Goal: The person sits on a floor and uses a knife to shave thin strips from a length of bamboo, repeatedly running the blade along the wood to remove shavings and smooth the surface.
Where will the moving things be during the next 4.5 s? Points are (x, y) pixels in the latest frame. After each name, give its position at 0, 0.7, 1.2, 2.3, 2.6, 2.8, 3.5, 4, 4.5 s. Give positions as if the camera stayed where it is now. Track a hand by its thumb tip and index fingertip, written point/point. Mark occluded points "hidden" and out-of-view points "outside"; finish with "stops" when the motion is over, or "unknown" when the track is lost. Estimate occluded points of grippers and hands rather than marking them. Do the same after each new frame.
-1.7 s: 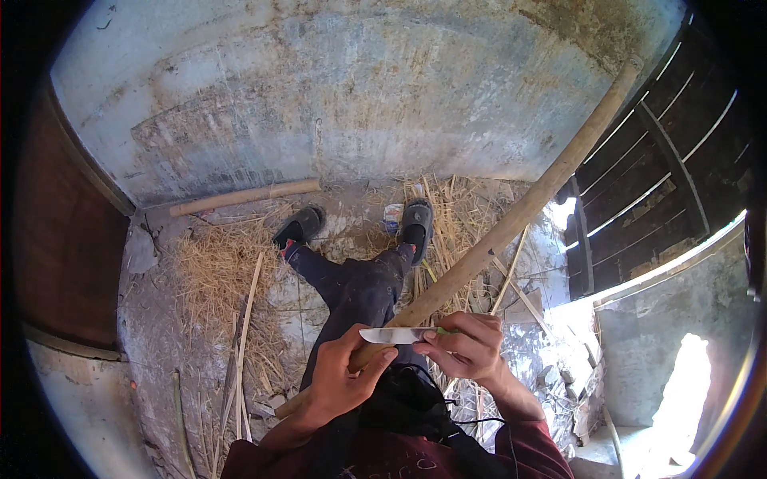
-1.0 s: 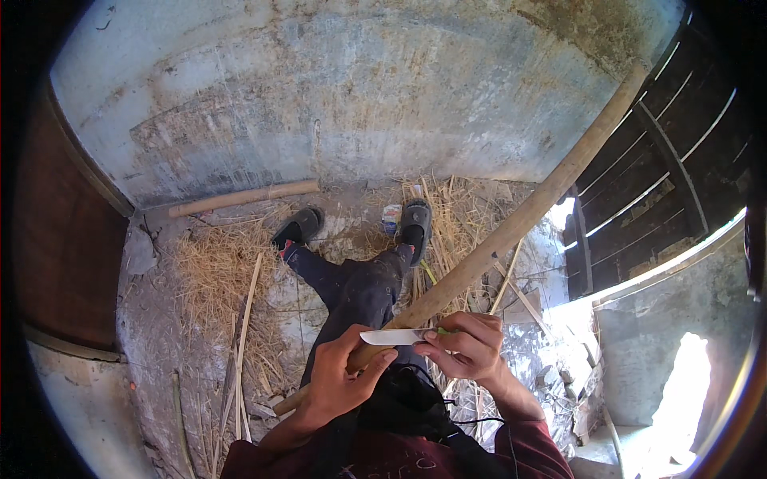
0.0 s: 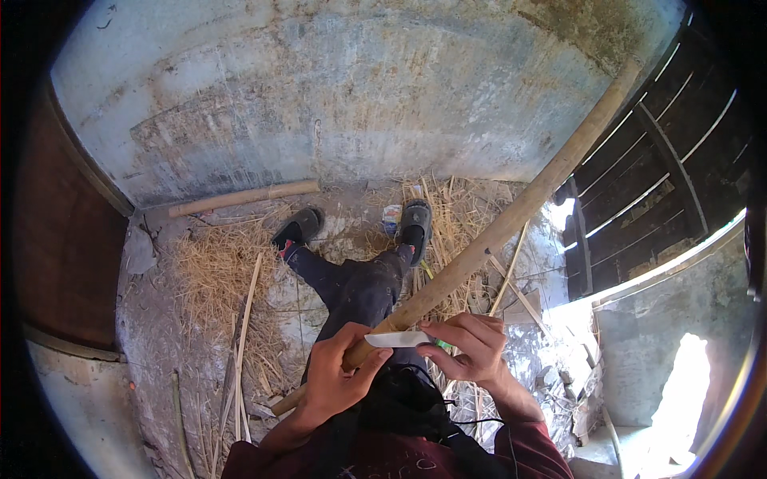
long split bamboo strip: (506, 228) (508, 229) (505, 227) (492, 225) (497, 227) (497, 226) (508, 229) (505, 224) (493, 219)
knife with green handle: (423, 339) (419, 338) (418, 340) (453, 304) (441, 318) (440, 315) (424, 333) (415, 333) (436, 321)
right hand: (417, 348)/(423, 323) (416, 347)/(420, 326) (415, 348)/(420, 327) (448, 314)/(461, 292) (436, 327)/(451, 305) (432, 331)/(449, 311) (417, 350)/(422, 332) (424, 344)/(423, 327) (442, 330)/(439, 328)

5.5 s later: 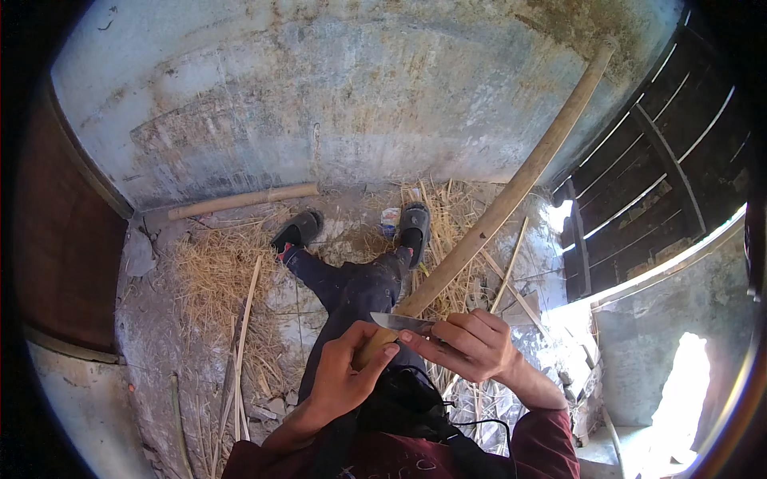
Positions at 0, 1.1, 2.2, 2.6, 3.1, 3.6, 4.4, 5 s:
long split bamboo strip: (488, 224) (487, 228) (492, 227) (493, 226) (502, 229) (505, 230) (507, 232) (499, 228)
knife with green handle: (424, 327) (467, 277) (436, 313) stops
left hand: (394, 347)/(384, 340) (392, 346)/(382, 344) (386, 349)/(383, 354) (384, 348)/(384, 357) (381, 347)/(392, 371) (380, 346)/(393, 374) (384, 347)/(392, 375) (382, 347)/(393, 364)
right hand: (434, 345)/(407, 335) (464, 292)/(453, 282) (440, 325)/(419, 322) (440, 327)/(417, 322) (433, 329)/(415, 326) unknown

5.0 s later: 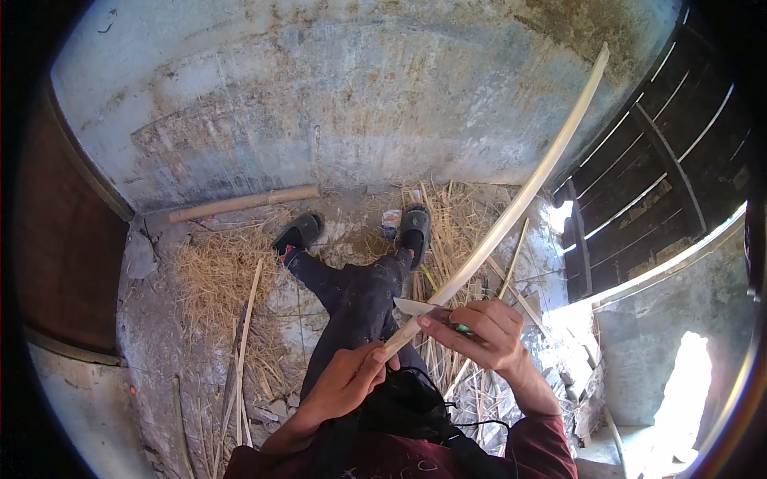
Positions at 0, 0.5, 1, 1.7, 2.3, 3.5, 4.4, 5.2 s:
long split bamboo strip: (500, 230) (499, 228) (496, 227) (498, 228) (494, 223) (480, 223) (491, 223) (492, 221)
knife with green handle: (440, 314) (455, 308) (432, 323) (434, 322) (436, 316) (437, 304) (440, 311) (435, 318)
right hand: (440, 326)/(422, 324) (444, 322)/(441, 315) (432, 336)/(416, 329) (445, 339)/(424, 324) (442, 331)/(430, 318) (439, 317)/(432, 312) (438, 329)/(434, 310) (433, 338)/(428, 318)

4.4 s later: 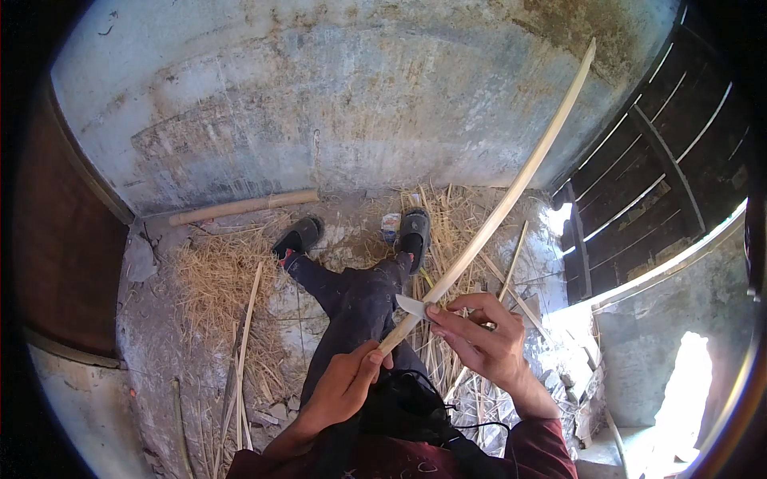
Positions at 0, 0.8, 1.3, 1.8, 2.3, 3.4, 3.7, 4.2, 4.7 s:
knife with green handle: (439, 314) (434, 321) (432, 322) (434, 311) (444, 297) (435, 323) (439, 316) (430, 319) (425, 324)
right hand: (437, 332)/(433, 312) (433, 341)/(428, 321) (436, 337)/(425, 320) (439, 332)/(423, 317) (446, 313)/(439, 298) (439, 336)/(432, 320) (437, 331)/(432, 316) (429, 335)/(425, 317) (454, 341)/(427, 318)

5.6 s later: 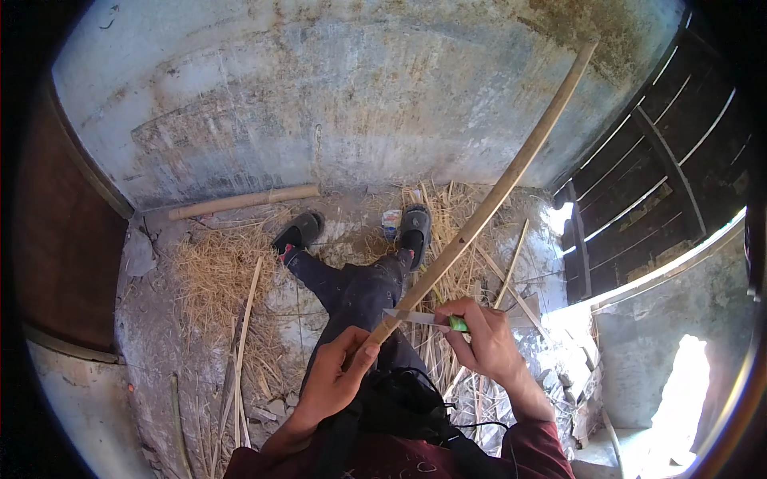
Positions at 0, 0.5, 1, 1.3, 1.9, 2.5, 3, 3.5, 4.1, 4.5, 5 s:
long split bamboo strip: (477, 224) (492, 218) (495, 219) (500, 221) (499, 222) (499, 225) (500, 227) (496, 222) (496, 225) (491, 225) (497, 228)
knife with green handle: (433, 319) (425, 329) (428, 332) (434, 328) (429, 334) (430, 332) (442, 317) (431, 325) (428, 329) (446, 306) (437, 318)
left hand: (374, 345)/(372, 354) (384, 351)/(376, 351) (384, 352)/(377, 350) stops
right hand: (445, 332)/(444, 313) (427, 336)/(437, 311) (421, 354)/(433, 336) (425, 349)/(444, 336) (426, 345)/(444, 338) (429, 341)/(455, 340) (435, 330)/(455, 332) (426, 339)/(451, 340) (425, 341)/(445, 339) (438, 323)/(461, 327) (436, 323)/(459, 328)

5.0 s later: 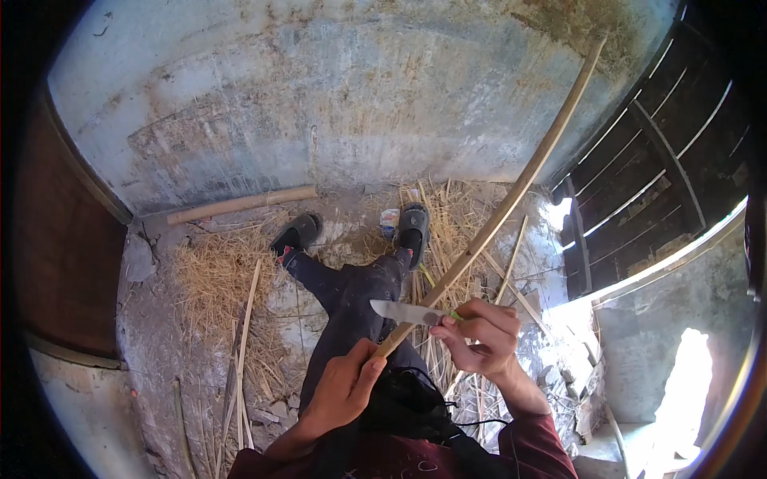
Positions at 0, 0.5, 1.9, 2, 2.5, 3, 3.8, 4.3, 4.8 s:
long split bamboo strip: (493, 225) (485, 229) (489, 226) (487, 229) (483, 228) (477, 232) (468, 236) (463, 240) (468, 258)
knife with green handle: (434, 317) (469, 281) (454, 288) (452, 291) (450, 282) (448, 280) (490, 236) (502, 212) (553, 166)
left hand: (381, 357)/(375, 362) (377, 357)/(371, 368) (372, 358)/(377, 377) (373, 358)/(376, 377) (369, 360)/(370, 369) (368, 359)/(368, 371) (361, 359)/(358, 368) (354, 364)/(351, 371) (349, 379)/(345, 386)
right hand: (432, 323)/(456, 326) (456, 299)/(478, 304) (457, 301)/(476, 306) (459, 297)/(478, 303) (455, 295)/(472, 296) (458, 284)/(474, 291) (487, 246)/(501, 252) (506, 220)/(521, 229) (552, 179)/(561, 192)

